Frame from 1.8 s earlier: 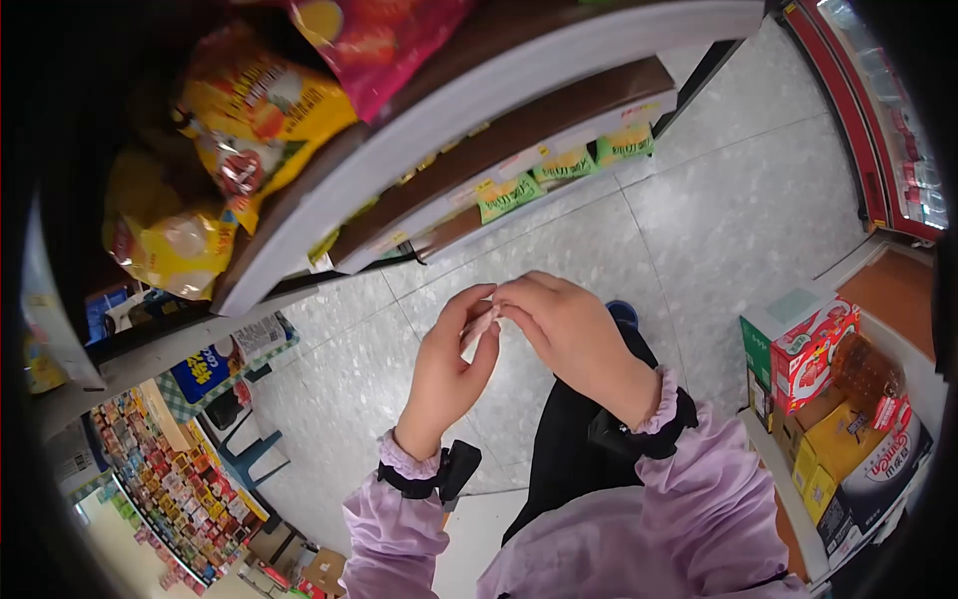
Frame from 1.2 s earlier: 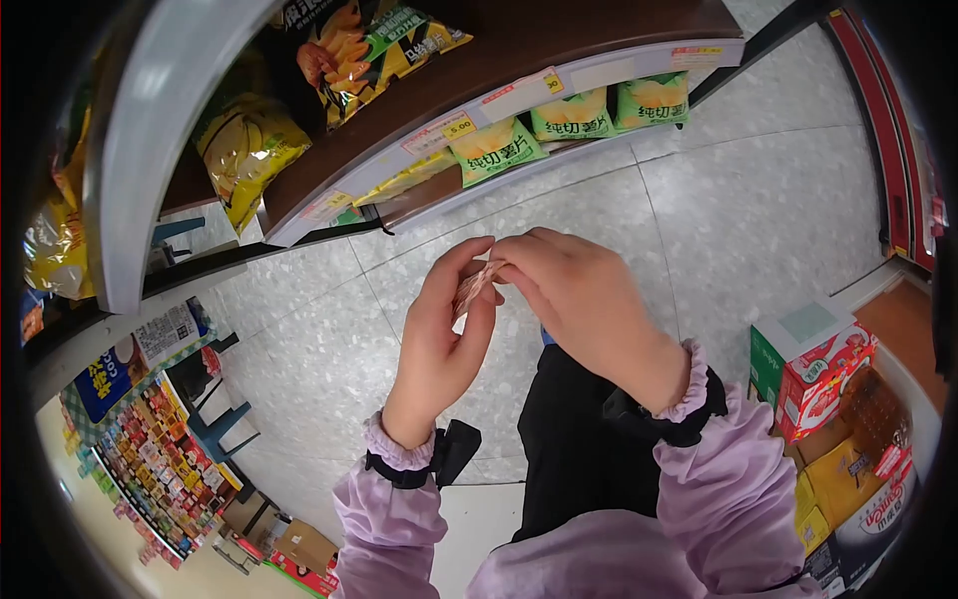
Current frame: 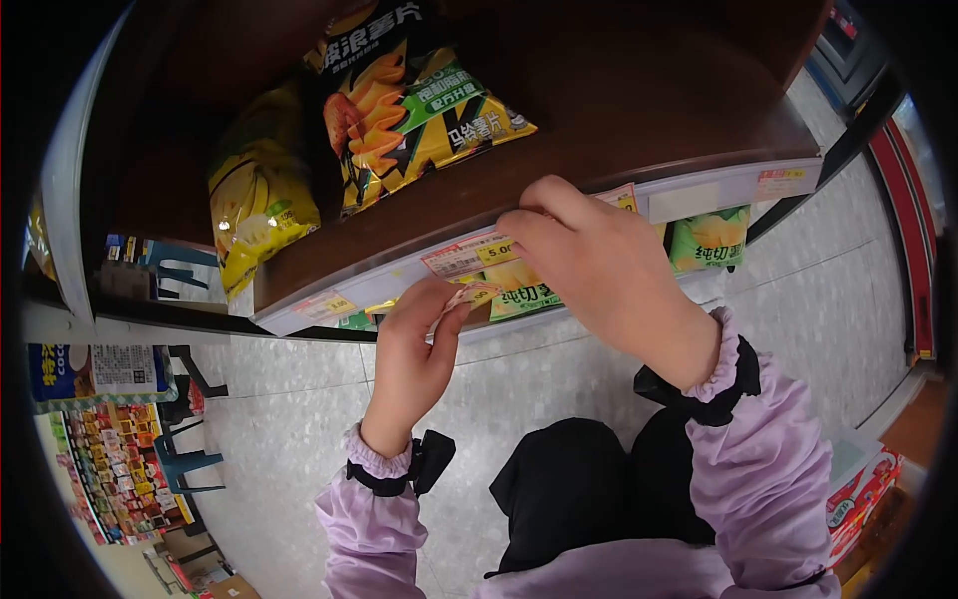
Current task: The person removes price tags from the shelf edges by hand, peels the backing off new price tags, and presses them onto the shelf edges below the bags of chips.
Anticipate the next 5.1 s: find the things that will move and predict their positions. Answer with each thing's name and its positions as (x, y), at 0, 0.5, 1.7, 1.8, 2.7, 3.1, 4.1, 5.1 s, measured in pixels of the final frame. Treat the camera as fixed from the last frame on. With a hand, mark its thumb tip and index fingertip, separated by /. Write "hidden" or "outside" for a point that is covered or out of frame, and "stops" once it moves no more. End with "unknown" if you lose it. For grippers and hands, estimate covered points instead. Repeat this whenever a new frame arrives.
stack of red and white price tags: (454, 304) (463, 314) (396, 398) (391, 401) (351, 367) (328, 365) (534, 334) (531, 330)
left hand: (462, 310)/(459, 292) (453, 322)/(463, 303) (377, 395)/(381, 378) (377, 400)/(380, 384) (340, 380)/(338, 368) (319, 384)/(312, 366) (502, 335)/(524, 324) (527, 333)/(529, 323)
right hand: (531, 250)/(521, 223) (523, 251)/(515, 238) (410, 387)/(403, 373) (393, 392)/(389, 376) (343, 300)/(332, 292) (336, 323)/(314, 309) (688, 291)/(675, 255) (717, 284)/(708, 268)

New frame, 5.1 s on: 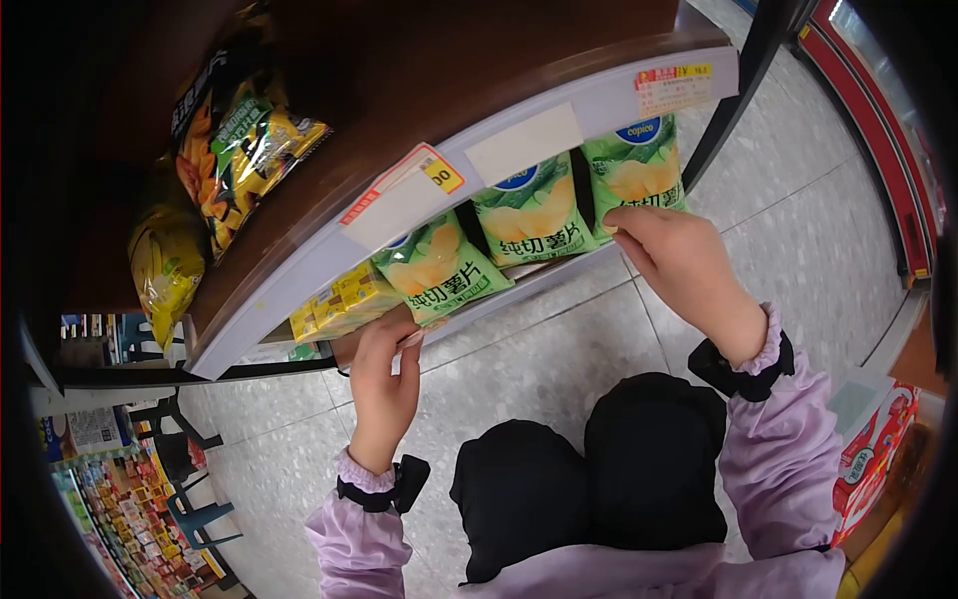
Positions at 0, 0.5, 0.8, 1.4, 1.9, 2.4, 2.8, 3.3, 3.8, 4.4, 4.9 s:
stack of red and white price tags: (418, 335) (521, 367) (514, 413) outside hidden hidden hidden hidden hidden hidden hidden
left hand: (415, 339)/(413, 329) (495, 388)/(476, 352) (503, 432)/(484, 355) outside unknown
right hand: (631, 238)/(615, 221) (553, 413)/(547, 334) (551, 408)/(548, 375) outside unknown

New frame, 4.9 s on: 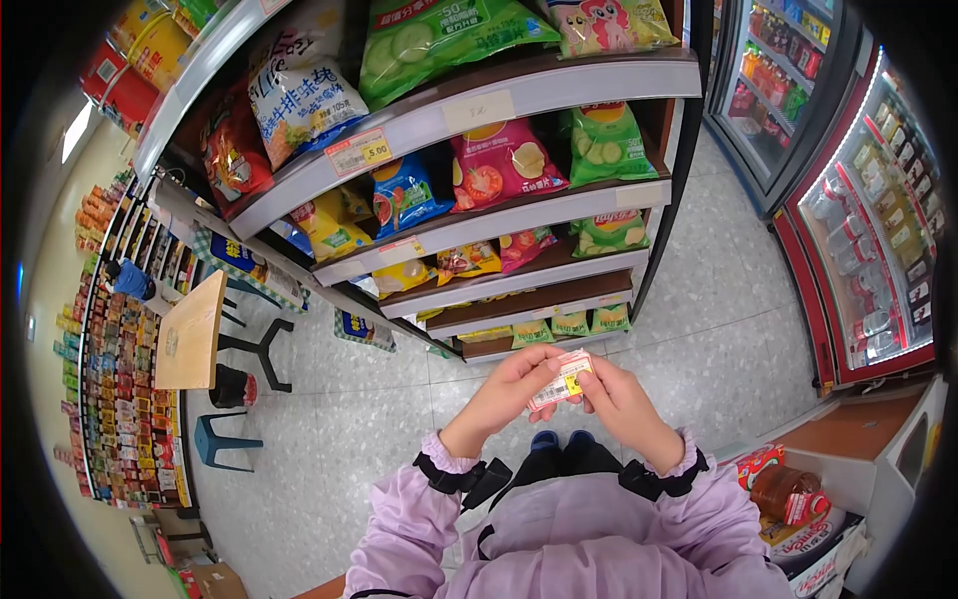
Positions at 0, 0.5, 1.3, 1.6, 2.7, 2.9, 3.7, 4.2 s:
stack of red and white price tags: (558, 376) (557, 372) (553, 382) (542, 373) (431, 302) (442, 308) (564, 321) (584, 349)
price tag marked 6.00: (558, 386) (559, 389) (562, 398) (554, 389) (450, 318) (464, 322) (593, 335) (641, 345)
left hand: (555, 360)/(572, 360) (562, 373)/(573, 367) (561, 388)/(573, 371) (545, 385)/(559, 364) (432, 310)/(450, 296) (445, 314)/(461, 304) (569, 324)/(580, 316) (584, 339)/(591, 333)
right hand: (581, 377)/(567, 361) (576, 379)/(589, 377) (581, 383)/(587, 379) (571, 380)/(577, 375) (467, 310)/(476, 304) (480, 311)/(490, 306) (612, 335)/(615, 333) (657, 344)/(660, 341)

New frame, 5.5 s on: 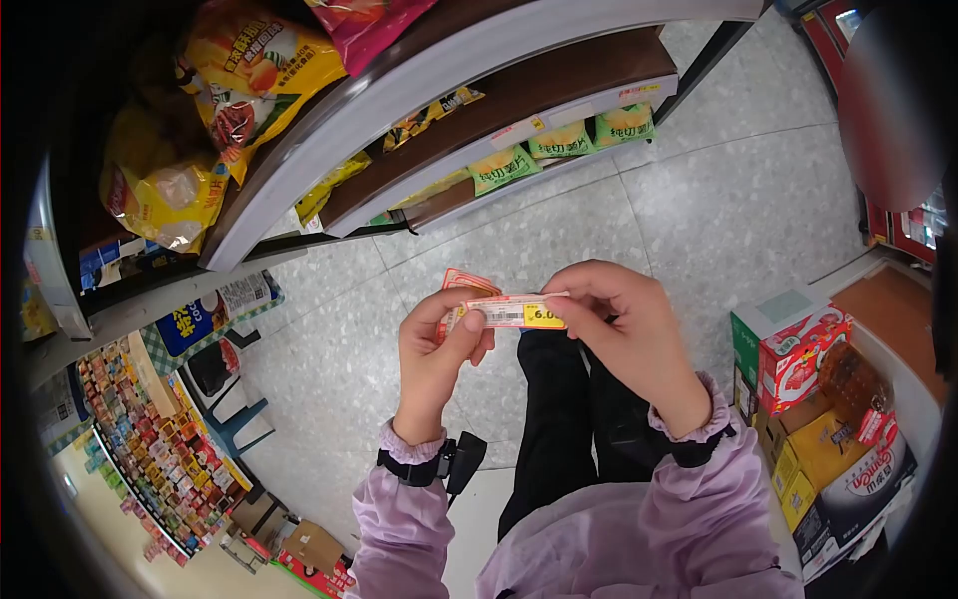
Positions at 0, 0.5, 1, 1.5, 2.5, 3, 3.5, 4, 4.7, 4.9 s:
stack of red and white price tags: (467, 288) (456, 280) (479, 274) (529, 273) (506, 206) (513, 197) (529, 199) stops
price tag marked 6.00: (513, 313) (514, 300) (544, 294) (581, 296) (556, 217) (568, 199) (554, 182) (542, 168) stops
left hand: (472, 311)/(487, 295) (477, 307)/(481, 297) (501, 307)/(505, 299) (547, 306)/(548, 301) (510, 208)/(504, 184) (516, 196)/(521, 193) (529, 200)/(531, 197) (529, 201)/(532, 181) stops
right hand: (551, 305)/(551, 294) (553, 280)/(548, 278) (589, 268)/(583, 264) (616, 279)/(616, 272) (570, 210)/(567, 203) (579, 193)/(580, 190) (565, 177)/(566, 176) (553, 173)/(556, 170) stops

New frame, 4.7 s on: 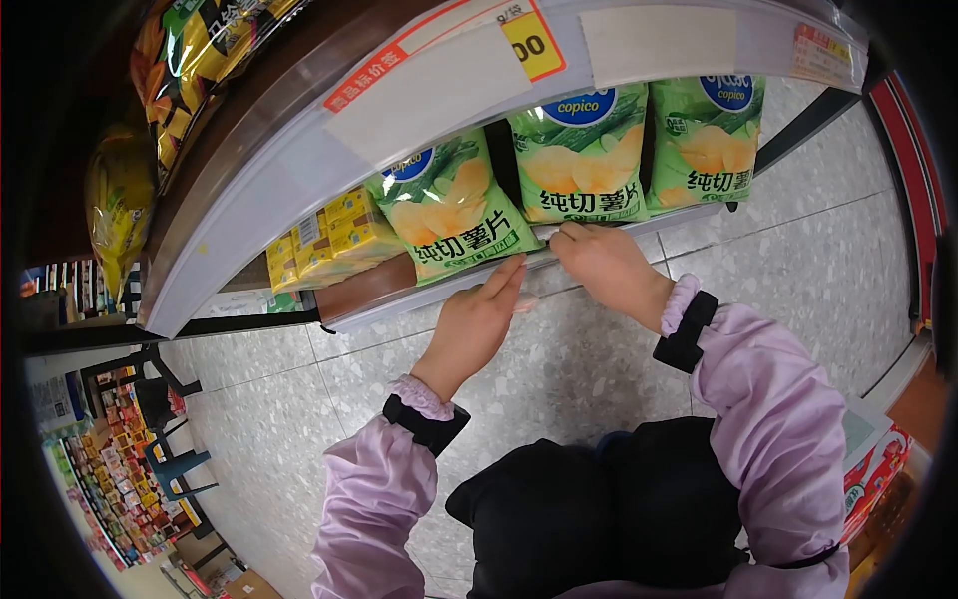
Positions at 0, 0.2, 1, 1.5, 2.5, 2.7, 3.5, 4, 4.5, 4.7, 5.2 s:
left hand: (497, 312)/(516, 269) (504, 306)/(520, 269) (501, 314)/(517, 266) (513, 310)/(528, 266) (512, 308)/(533, 270) stops
right hand: (579, 261)/(569, 252) (579, 260)/(568, 250) (611, 270)/(585, 248) (606, 273)/(585, 248) (606, 268)/(589, 248) (592, 264)/(586, 257) (578, 260)/(576, 259) (581, 263)/(578, 260) (576, 259)/(576, 257) stops

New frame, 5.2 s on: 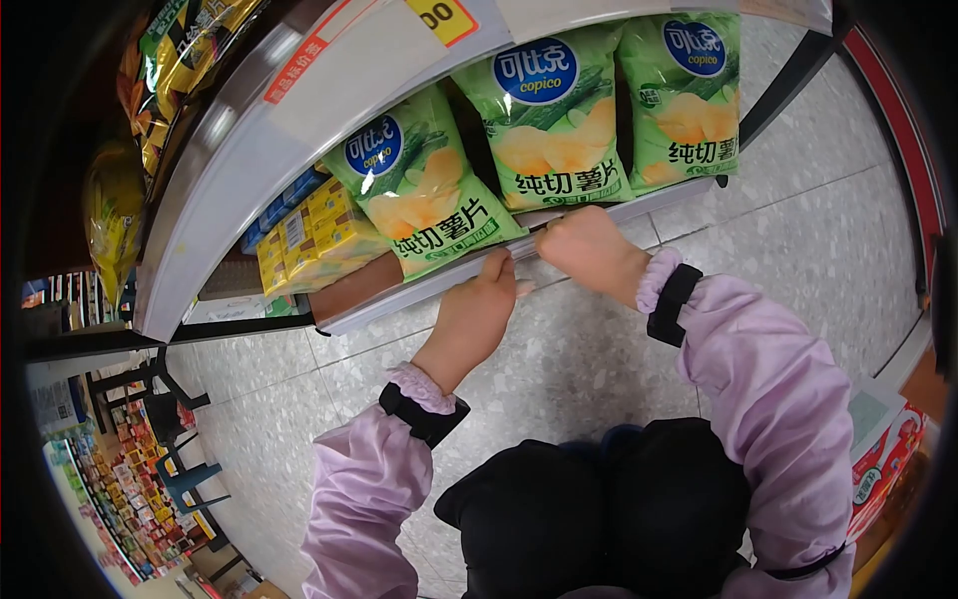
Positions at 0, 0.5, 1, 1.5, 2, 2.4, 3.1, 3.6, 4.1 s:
stack of red and white price tags: (524, 288) (519, 284) (473, 290) (384, 351) (365, 422) (359, 444) (398, 465) (411, 515) (406, 557)
left hand: (502, 293)/(503, 267) (491, 298)/(496, 265) (491, 293)/(503, 288) (419, 414)/(431, 296) (389, 467)/(403, 338) (374, 491)/(388, 357) (401, 496)/(428, 394) (399, 553)/(426, 453) (393, 591)/(421, 501)
right hand: (557, 249)/(557, 250) (560, 240)/(558, 238) (527, 221)/(531, 217) (433, 366)/(453, 329) (416, 419)/(461, 405) (404, 436)/(441, 432) (438, 465)/(471, 453) (458, 520)/(477, 493) (465, 576)/(485, 535)

